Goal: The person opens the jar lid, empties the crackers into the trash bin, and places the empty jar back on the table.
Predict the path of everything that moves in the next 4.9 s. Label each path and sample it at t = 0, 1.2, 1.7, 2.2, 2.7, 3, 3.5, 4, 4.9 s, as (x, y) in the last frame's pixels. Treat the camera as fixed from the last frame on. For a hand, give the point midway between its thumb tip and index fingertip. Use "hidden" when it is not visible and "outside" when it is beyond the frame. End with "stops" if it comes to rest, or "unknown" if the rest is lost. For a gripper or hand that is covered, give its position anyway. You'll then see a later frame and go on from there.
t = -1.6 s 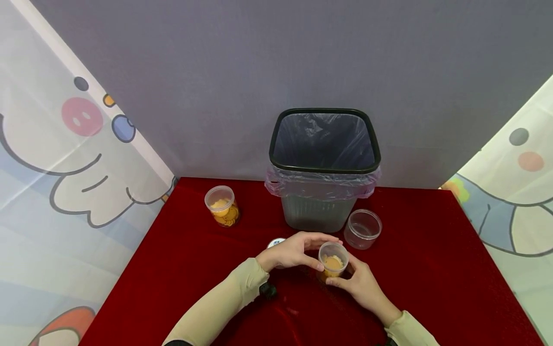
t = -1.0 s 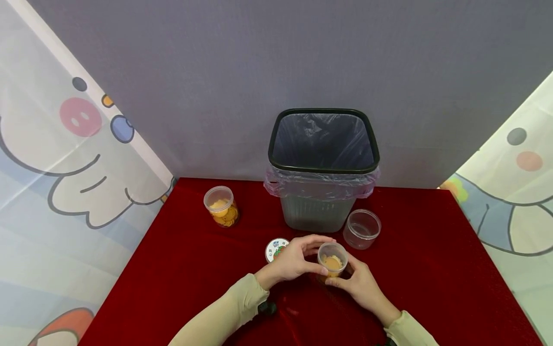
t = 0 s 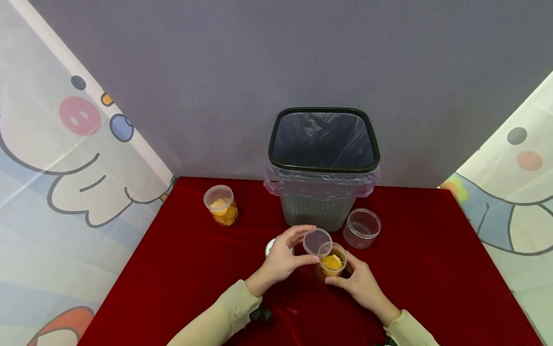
narrow clear plastic jar: (331, 263) (330, 262) (330, 263) (331, 262) (330, 263) (330, 263) (330, 262) (330, 262) (386, 238)
small translucent round lid: (317, 242) (272, 221) (271, 226) stops
left hand: (317, 246) (270, 223) (269, 228) (269, 221) (258, 189) (256, 168) (272, 148) (278, 146) (280, 146)
right hand: (329, 267) (329, 268) (329, 268) (328, 268) (329, 268) (328, 269) (328, 268) (328, 268) (385, 237)

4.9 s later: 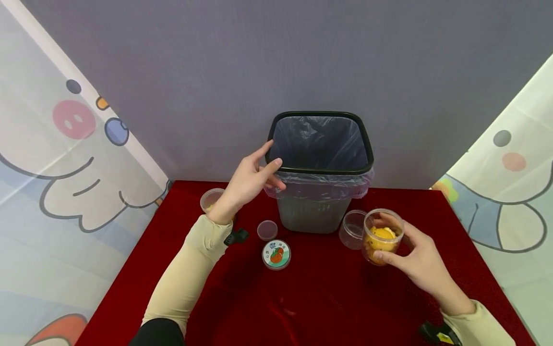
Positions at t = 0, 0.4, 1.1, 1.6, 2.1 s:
narrow clear plastic jar: (381, 237) (410, 200) (406, 155) (399, 136) (394, 122)
right hand: (380, 236) (408, 199) (409, 164) (400, 137) (396, 122)

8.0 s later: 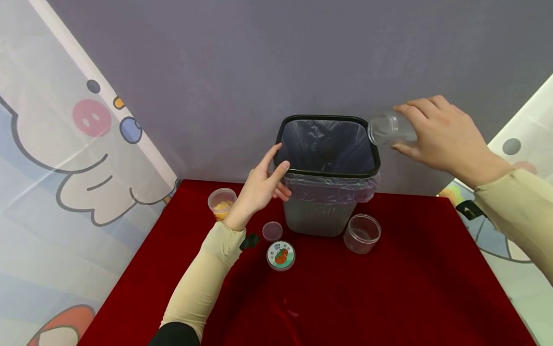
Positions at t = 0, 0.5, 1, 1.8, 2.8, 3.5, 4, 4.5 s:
narrow clear plastic jar: (392, 128) (416, 151) (412, 186) (394, 218) stops
left hand: (285, 152) (285, 152) (285, 152) (285, 152) (281, 157) (253, 185) (223, 196) (213, 201)
right hand: (403, 126) (426, 153) (418, 190) (399, 219) (402, 224) (410, 236) (405, 254) (387, 262)

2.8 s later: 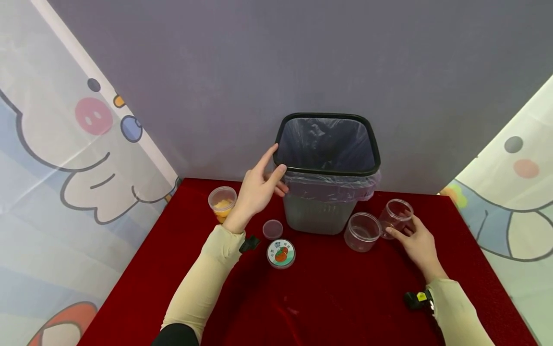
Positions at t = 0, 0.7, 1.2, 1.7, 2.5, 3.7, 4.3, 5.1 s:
wide clear jar of crackers: (224, 207) (224, 207) (224, 207) (229, 205) (229, 205) (282, 238) (316, 258) (321, 260)
wide translucent screw lid: (222, 199) (222, 199) (222, 199) (225, 197) (225, 198) (281, 232) (316, 254) (323, 255)
left hand: (281, 155) (254, 183) (224, 194) (213, 199) (222, 208) (280, 249) (315, 269) (324, 269)
right hand: (402, 222) (410, 234) (405, 252) (387, 259) (358, 270) (347, 256) (339, 259) (317, 263)

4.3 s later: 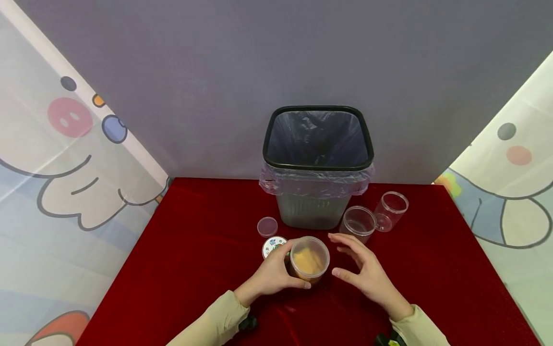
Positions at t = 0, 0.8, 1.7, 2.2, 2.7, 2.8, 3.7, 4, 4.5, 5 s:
right hand: (334, 257) (312, 261) (317, 262) (321, 266) (317, 263) (317, 262) (317, 261) (318, 261) (321, 263) (321, 266)

